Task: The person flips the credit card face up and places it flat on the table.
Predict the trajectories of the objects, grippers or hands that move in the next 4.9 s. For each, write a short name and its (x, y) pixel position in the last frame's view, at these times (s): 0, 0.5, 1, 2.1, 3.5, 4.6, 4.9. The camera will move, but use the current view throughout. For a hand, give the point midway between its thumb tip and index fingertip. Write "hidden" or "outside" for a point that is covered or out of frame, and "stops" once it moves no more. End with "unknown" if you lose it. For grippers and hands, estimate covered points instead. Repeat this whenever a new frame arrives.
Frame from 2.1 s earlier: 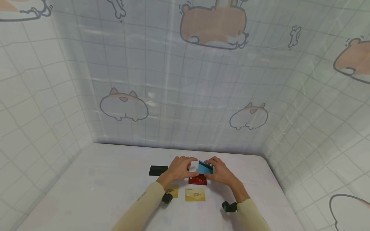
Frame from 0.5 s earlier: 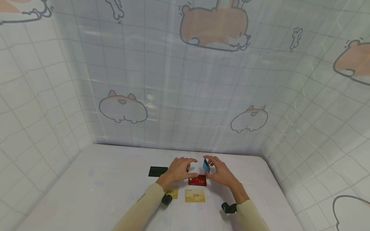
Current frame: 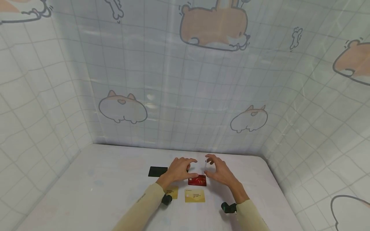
right hand: (200, 165) (200, 167) (199, 167) (202, 168) (204, 172) stops

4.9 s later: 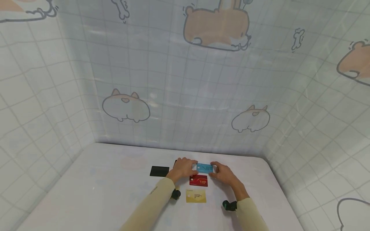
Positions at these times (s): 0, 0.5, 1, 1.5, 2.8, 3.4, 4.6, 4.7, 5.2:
black credit card: (176, 163) (176, 163) (176, 163) (176, 163) (186, 161) (188, 163) (187, 159) stops
left hand: (193, 169) (192, 169) (183, 166) (177, 165) (172, 164) (172, 165) (175, 162) stops
right hand: (205, 171) (204, 171) (195, 169) (190, 169) (185, 167) (185, 167) (186, 166) stops

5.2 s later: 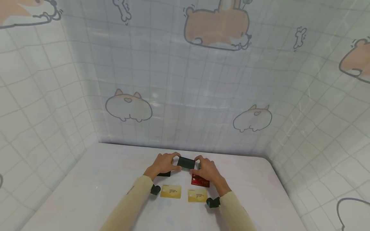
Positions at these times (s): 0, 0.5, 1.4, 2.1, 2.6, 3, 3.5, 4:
black credit card: (186, 163) (187, 162) (189, 158) (190, 162) (191, 164) (190, 162) (191, 160) (192, 157)
right hand: (188, 167) (188, 166) (185, 160) (185, 164) (184, 165) (184, 164) (185, 161) (185, 157)

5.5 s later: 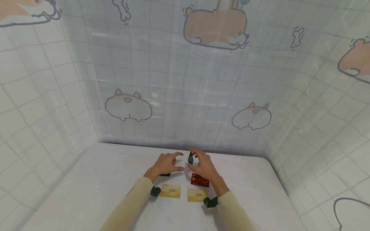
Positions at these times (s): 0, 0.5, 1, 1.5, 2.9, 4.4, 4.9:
black credit card: (191, 158) (189, 157) (188, 158) (187, 156) (184, 154) (182, 160) (183, 164)
left hand: (178, 163) (178, 163) (179, 164) (179, 163) (173, 160) (170, 164) (170, 166)
right hand: (184, 158) (184, 157) (184, 157) (183, 157) (184, 156) (183, 163) (183, 167)

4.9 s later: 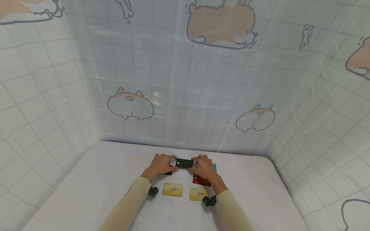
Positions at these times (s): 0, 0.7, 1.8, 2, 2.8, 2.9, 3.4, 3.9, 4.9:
left hand: (172, 165) (171, 166) (168, 162) (166, 162) (161, 162) (160, 163) (155, 167) (153, 169) (152, 170)
right hand: (184, 166) (184, 167) (183, 163) (180, 163) (172, 168) (171, 169) (167, 172) (165, 172) (163, 173)

